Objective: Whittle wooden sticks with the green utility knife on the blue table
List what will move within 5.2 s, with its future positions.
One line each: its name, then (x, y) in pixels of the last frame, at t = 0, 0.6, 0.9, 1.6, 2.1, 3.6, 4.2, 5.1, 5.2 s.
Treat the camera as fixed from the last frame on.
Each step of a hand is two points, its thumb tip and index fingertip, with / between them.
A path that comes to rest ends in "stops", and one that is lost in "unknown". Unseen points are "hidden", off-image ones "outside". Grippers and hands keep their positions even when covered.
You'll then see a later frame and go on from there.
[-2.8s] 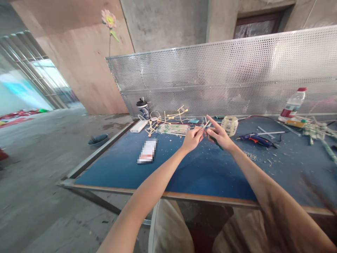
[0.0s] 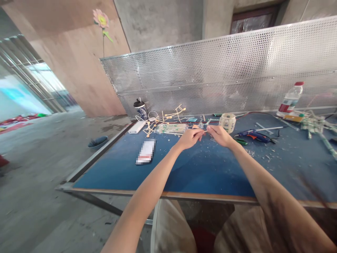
green utility knife: (240, 141) (240, 141) (240, 141) (240, 141) (240, 141) hidden (213, 125) hidden hidden
thin wooden stick: (205, 131) (207, 132) (206, 130) (207, 130) (175, 116) (200, 149) (203, 166) (195, 167) (194, 167)
left hand: (203, 133)/(203, 140) (210, 134)/(211, 138) (207, 132)/(209, 134) (208, 132)/(207, 140) (177, 118)/(180, 118) (200, 149)/(198, 150) (201, 166)/(203, 165) (194, 164)/(192, 166) (193, 164)/(192, 166)
right hand: (206, 129)/(210, 136) (209, 124)/(215, 136) (209, 124)/(212, 134) (213, 121)/(214, 134) (213, 123)/(217, 131) unknown

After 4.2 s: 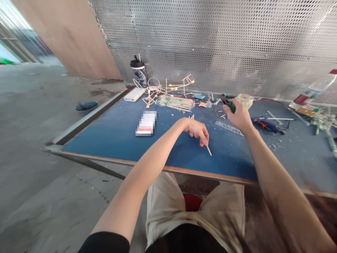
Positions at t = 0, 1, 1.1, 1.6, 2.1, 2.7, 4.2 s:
green utility knife: (229, 105) hidden hidden (227, 131) (227, 134) stops
thin wooden stick: (207, 147) (199, 147) (198, 146) (198, 150) (199, 149) stops
left hand: (207, 147)/(207, 146) (199, 144)/(196, 145) (197, 144)/(194, 145) (195, 144)/(195, 149) (198, 147)/(198, 150) stops
right hand: (225, 106)/(226, 101) (212, 135)/(210, 137) (209, 138)/(205, 138) (209, 142)/(207, 144) (207, 148)/(206, 150) stops

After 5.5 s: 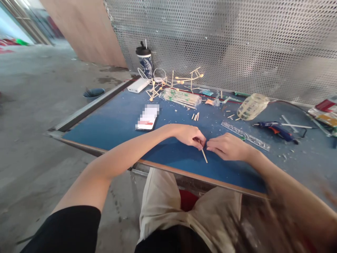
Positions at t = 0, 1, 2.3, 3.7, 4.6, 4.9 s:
green utility knife: (237, 140) (238, 138) (312, 189) (240, 137) stops
thin wooden stick: (203, 153) (197, 152) (196, 169) (205, 143) stops
left hand: (201, 150)/(201, 151) (193, 148)/(191, 153) (190, 162)/(192, 167) (204, 141)/(204, 141) stops
right hand: (210, 150)/(211, 153) (209, 148)/(211, 149) (280, 233)/(261, 205) (211, 142)/(212, 144) (210, 141)/(209, 144) (212, 141)/(213, 145)

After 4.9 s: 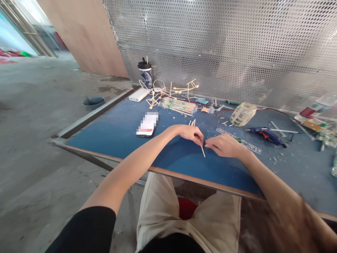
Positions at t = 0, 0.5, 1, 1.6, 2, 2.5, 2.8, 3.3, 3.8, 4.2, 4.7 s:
green utility knife: (232, 141) (232, 141) (233, 142) (235, 142) (237, 144) (236, 130) (241, 130) (237, 124) (226, 123) (223, 124) (218, 125)
thin wooden stick: (202, 149) (203, 150) (202, 149) (204, 150) (204, 150) (208, 134) (203, 123) (203, 131) (201, 126) (200, 121) (199, 121)
left hand: (201, 147)/(202, 147) (201, 147)/(203, 147) (201, 147)/(203, 147) (202, 147)/(203, 147) (202, 147)/(203, 147) (207, 132)/(206, 133) (202, 122)/(202, 123) (199, 131)/(198, 133) (199, 126)/(197, 130) (196, 122)/(195, 125) (196, 123)/(194, 125)
right hand: (208, 146)/(210, 150) (206, 146)/(208, 150) (208, 145)/(210, 150) (208, 147)/(209, 150) (206, 147)/(208, 150) (227, 125)/(224, 132) (241, 115)/(238, 121) (232, 120)/(229, 120) (222, 126)/(221, 125) (222, 127)/(220, 121) (219, 130)/(216, 122)

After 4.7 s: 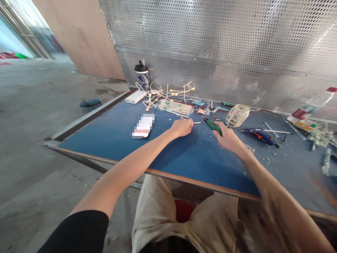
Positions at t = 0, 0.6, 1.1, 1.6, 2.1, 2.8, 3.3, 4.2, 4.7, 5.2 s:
green utility knife: (213, 126) (206, 133) (206, 134) (205, 134) (202, 133) stops
right hand: (215, 132)/(212, 123) (209, 137)/(203, 125) stops

